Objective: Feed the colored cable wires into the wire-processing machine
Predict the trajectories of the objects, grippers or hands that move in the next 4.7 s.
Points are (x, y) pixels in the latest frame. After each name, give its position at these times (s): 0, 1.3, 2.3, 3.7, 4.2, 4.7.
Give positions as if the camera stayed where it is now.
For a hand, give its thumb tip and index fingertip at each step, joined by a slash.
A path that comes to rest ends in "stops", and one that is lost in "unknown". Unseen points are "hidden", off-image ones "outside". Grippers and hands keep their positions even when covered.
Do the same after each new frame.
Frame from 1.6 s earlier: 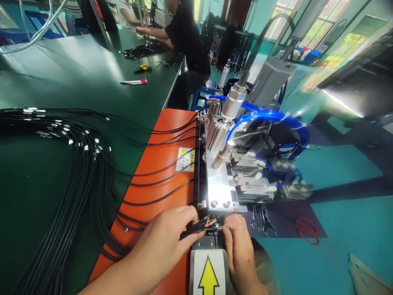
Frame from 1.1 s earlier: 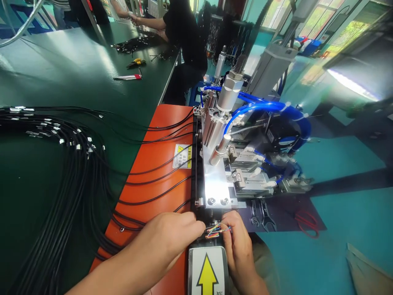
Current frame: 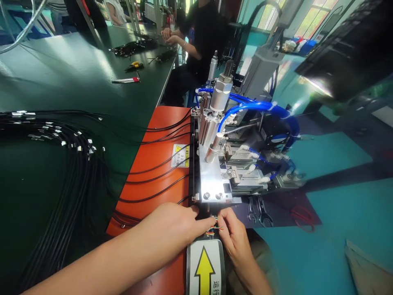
bunch of black cables with colored wire ends: (210, 231) (196, 230) (193, 224) (101, 252) (196, 235) (195, 239)
left hand: (196, 221)/(212, 222) (190, 218)/(177, 232) (186, 214)/(185, 219) (196, 261)/(218, 241) (207, 242)/(210, 241) (210, 244)/(210, 244)
right hand: (220, 219)/(219, 228) (215, 216)/(219, 226) (232, 216)/(229, 224) (221, 236)/(221, 246) (220, 236)/(212, 241) (217, 237)/(211, 244)

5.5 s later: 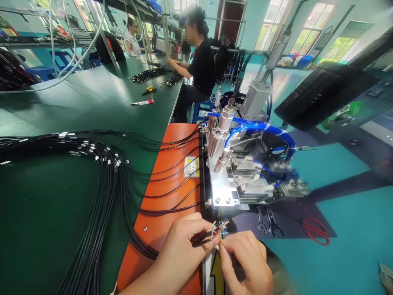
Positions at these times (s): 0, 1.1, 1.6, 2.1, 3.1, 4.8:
bunch of black cables with colored wire ends: (208, 236) (209, 242) (212, 224) (223, 234) (226, 236) (215, 236)
left hand: (218, 235)/(215, 248) (217, 241)/(216, 254) (207, 231)/(205, 234) unknown
right hand: (222, 249)/(218, 256) (227, 241)/(223, 253) (234, 227)/(227, 230) (232, 224)/(229, 231) (228, 225)/(230, 233) (236, 231)/(230, 236)

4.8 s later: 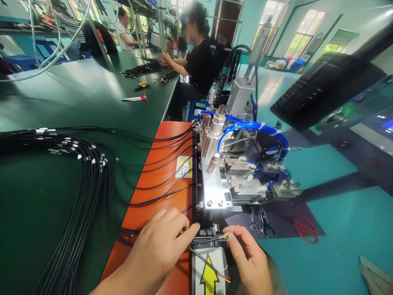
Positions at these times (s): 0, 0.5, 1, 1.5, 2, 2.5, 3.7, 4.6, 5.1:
bunch of black cables with colored wire ends: (206, 241) (205, 248) (207, 250) (208, 249) (206, 257) (199, 237) (199, 238) (201, 240) (204, 245)
left hand: (188, 234)/(199, 227) (207, 265)/(208, 256) (209, 254)/(212, 268) (203, 253)/(218, 265) (188, 265)/(209, 266) (202, 236)/(209, 244) (207, 243)/(213, 253) (208, 245)/(211, 260) (211, 250)/(209, 266)
right hand: (228, 235)/(222, 241) (225, 246)/(218, 253) unknown

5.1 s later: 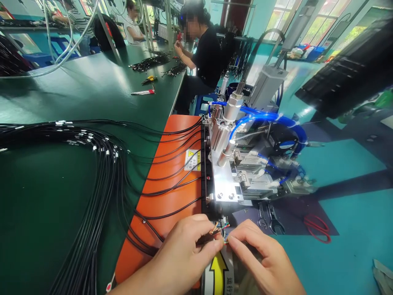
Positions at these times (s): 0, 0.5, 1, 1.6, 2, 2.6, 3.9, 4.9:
bunch of black cables with colored wire ends: (214, 234) (215, 233) (211, 217) (219, 225) (220, 226) (223, 229) (208, 224) (221, 242)
left hand: (221, 239)/(219, 254) (222, 241)/(218, 256) (211, 218)/(205, 227) (207, 219)/(224, 219) (208, 221)/(225, 220) (208, 222)/(223, 221) (196, 220)/(201, 226) (218, 237)/(222, 231)
right hand: (229, 238)/(230, 259) (230, 238)/(230, 255) (236, 221)/(230, 226) (233, 220)/(230, 227) (234, 218)/(231, 226) (230, 220)/(229, 227) (226, 215)/(230, 225) (230, 231)/(226, 243)

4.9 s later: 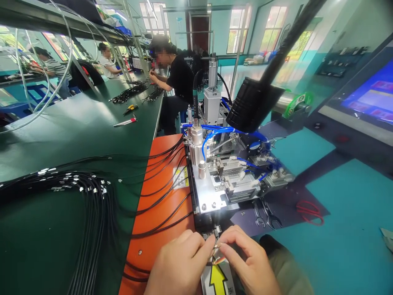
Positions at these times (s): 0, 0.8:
left hand: (209, 251)/(214, 243) (210, 254)/(217, 257)

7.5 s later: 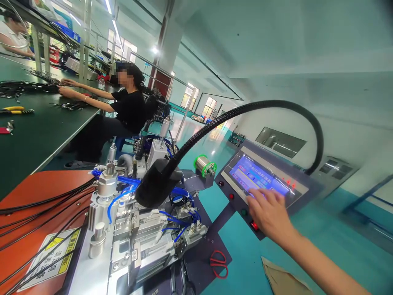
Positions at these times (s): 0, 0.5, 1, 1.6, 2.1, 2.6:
right hand: (250, 200)/(246, 199) (234, 191)/(231, 190) outside outside outside outside

